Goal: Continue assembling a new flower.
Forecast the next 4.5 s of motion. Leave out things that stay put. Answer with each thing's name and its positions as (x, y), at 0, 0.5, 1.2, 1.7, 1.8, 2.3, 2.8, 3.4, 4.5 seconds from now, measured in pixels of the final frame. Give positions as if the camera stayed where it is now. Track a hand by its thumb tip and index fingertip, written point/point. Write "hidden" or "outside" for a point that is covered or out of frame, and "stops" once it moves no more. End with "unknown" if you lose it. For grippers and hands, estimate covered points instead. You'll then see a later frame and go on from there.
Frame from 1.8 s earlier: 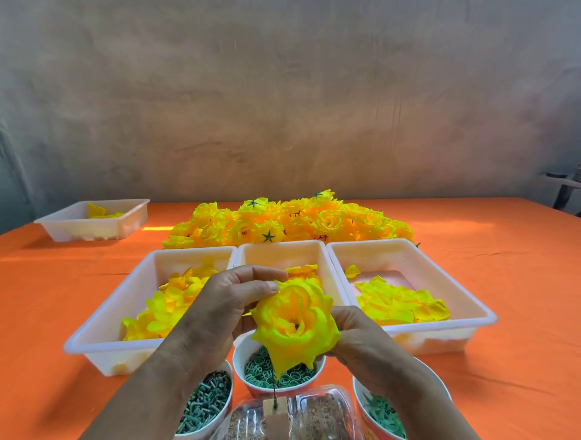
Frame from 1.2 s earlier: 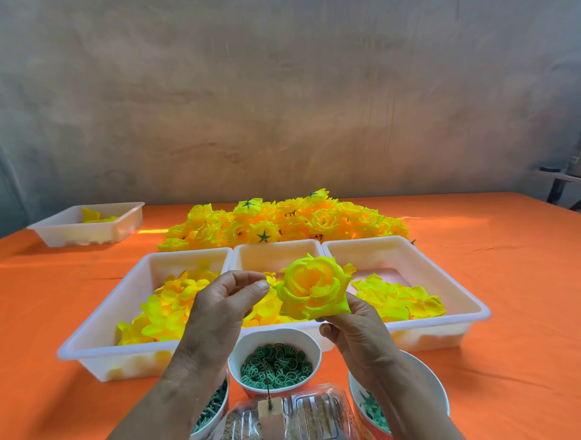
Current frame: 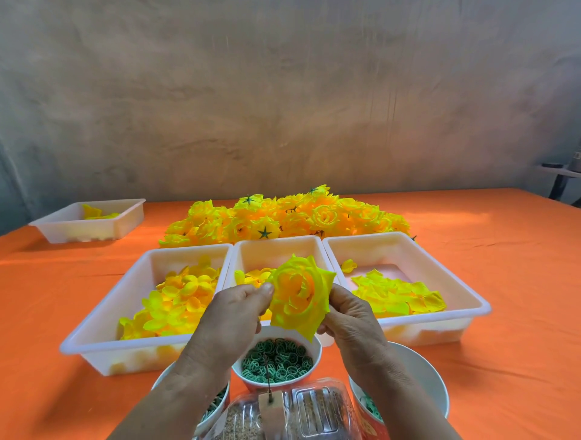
yellow artificial rose: (300, 295) (305, 295) (312, 288) (299, 291) (298, 291) (311, 283) stops
left hand: (266, 281)/(259, 313) (284, 288)/(277, 312) (273, 279)/(283, 305) (291, 313)/(287, 311) (288, 311)/(282, 306) (293, 287)/(282, 282) (279, 282)/(273, 285) (293, 286)/(285, 290) (277, 295)/(267, 288)
right hand: (306, 303)/(298, 297) (306, 298)/(301, 289) (307, 301)/(305, 290) (299, 303)/(302, 298) (305, 300)/(304, 299) (304, 302)/(301, 287) (312, 296)/(310, 288) (307, 296)/(308, 292) (315, 296)/(310, 286)

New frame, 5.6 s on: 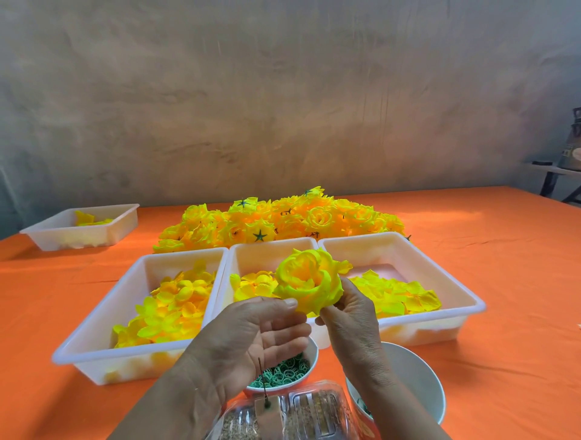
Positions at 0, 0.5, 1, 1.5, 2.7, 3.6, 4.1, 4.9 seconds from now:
yellow artificial rose: (309, 280) (306, 283) (301, 284) (301, 290) (305, 292) (324, 286) (312, 276) (271, 277)
left hand: (299, 313)/(299, 309) (302, 318)/(305, 311) (284, 314)/(288, 296) (281, 309)/(278, 297) (294, 313)/(292, 310) (308, 279)/(296, 285) (275, 274)/(273, 278) (255, 270)/(246, 282)

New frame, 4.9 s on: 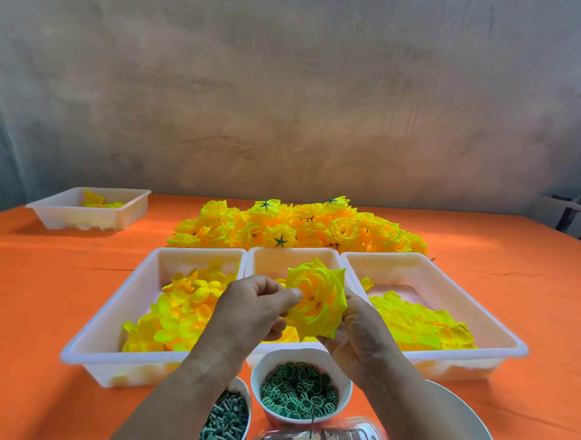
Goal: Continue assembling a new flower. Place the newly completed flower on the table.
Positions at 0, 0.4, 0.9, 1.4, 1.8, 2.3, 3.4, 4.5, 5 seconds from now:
yellow artificial rose: (315, 298) (302, 298) (295, 294) (286, 296) (290, 290) (290, 289) (264, 283) hidden hidden
left hand: (300, 289)/(289, 301) (275, 307)/(273, 300) (286, 298)/(273, 299) (271, 304)/(262, 305) (275, 298)/(266, 302) (278, 317)/(268, 311) (264, 298)/(262, 292) unknown
right hand: (312, 290)/(298, 277) (300, 299)/(291, 285) (292, 294)/(284, 280) (290, 304)/(288, 286) (293, 303)/(294, 282) (300, 299)/(300, 286) (299, 272)/(287, 286) unknown

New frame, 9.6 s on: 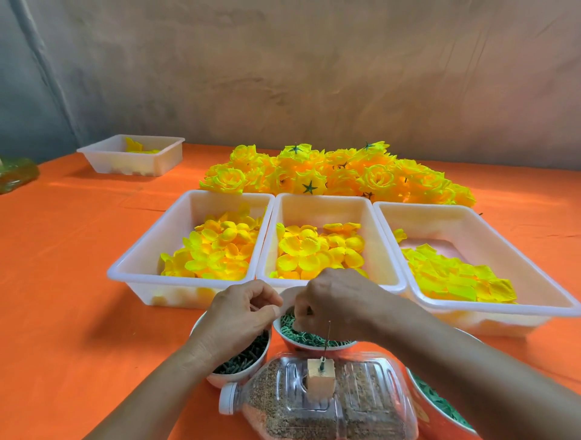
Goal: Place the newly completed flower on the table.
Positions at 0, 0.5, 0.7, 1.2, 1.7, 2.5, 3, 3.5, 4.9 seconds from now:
small green plastic stem tube: hidden hidden hidden (325, 340) (326, 344) (327, 352) (326, 353) (327, 362) (326, 364)
small green plastic ring piece: hidden hidden hidden (329, 296) (337, 292) (330, 314) stops
left hand: (278, 308)/(285, 301) (278, 308)/(284, 304) (278, 307)/(283, 306) (321, 339)/(331, 330) (338, 348)/(345, 327) (345, 352)/(333, 344) (344, 346)/(327, 341) (344, 351)/(332, 341) (344, 356)/(333, 345)
right hand: (295, 312)/(299, 310) (299, 318)/(309, 320) (305, 312)/(312, 318) (332, 288)/(334, 288) (338, 280)/(340, 287) (331, 302)/(336, 315) (331, 296)/(336, 312) stops

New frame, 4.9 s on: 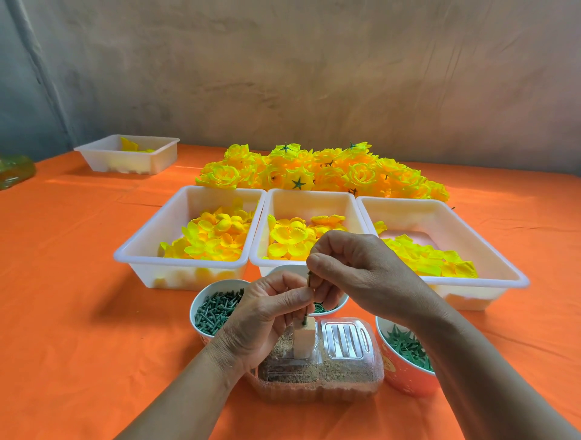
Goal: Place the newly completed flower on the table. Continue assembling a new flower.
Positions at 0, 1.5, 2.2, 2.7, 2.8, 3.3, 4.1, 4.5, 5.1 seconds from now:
left hand: (318, 299)/(312, 299) (319, 298)/(313, 297) (320, 297)/(310, 298) (289, 282)/(301, 285) (290, 281)/(303, 286) (279, 272)/(287, 273) (197, 212)/(203, 213) (218, 223)/(222, 212) (216, 230)/(199, 222)
right hand: (311, 257)/(314, 272) (310, 255)/(312, 271) (308, 262)/(311, 274) (301, 293)/(308, 294) (302, 299)/(308, 304) (338, 273)/(330, 274) (314, 249)/(327, 266) stops

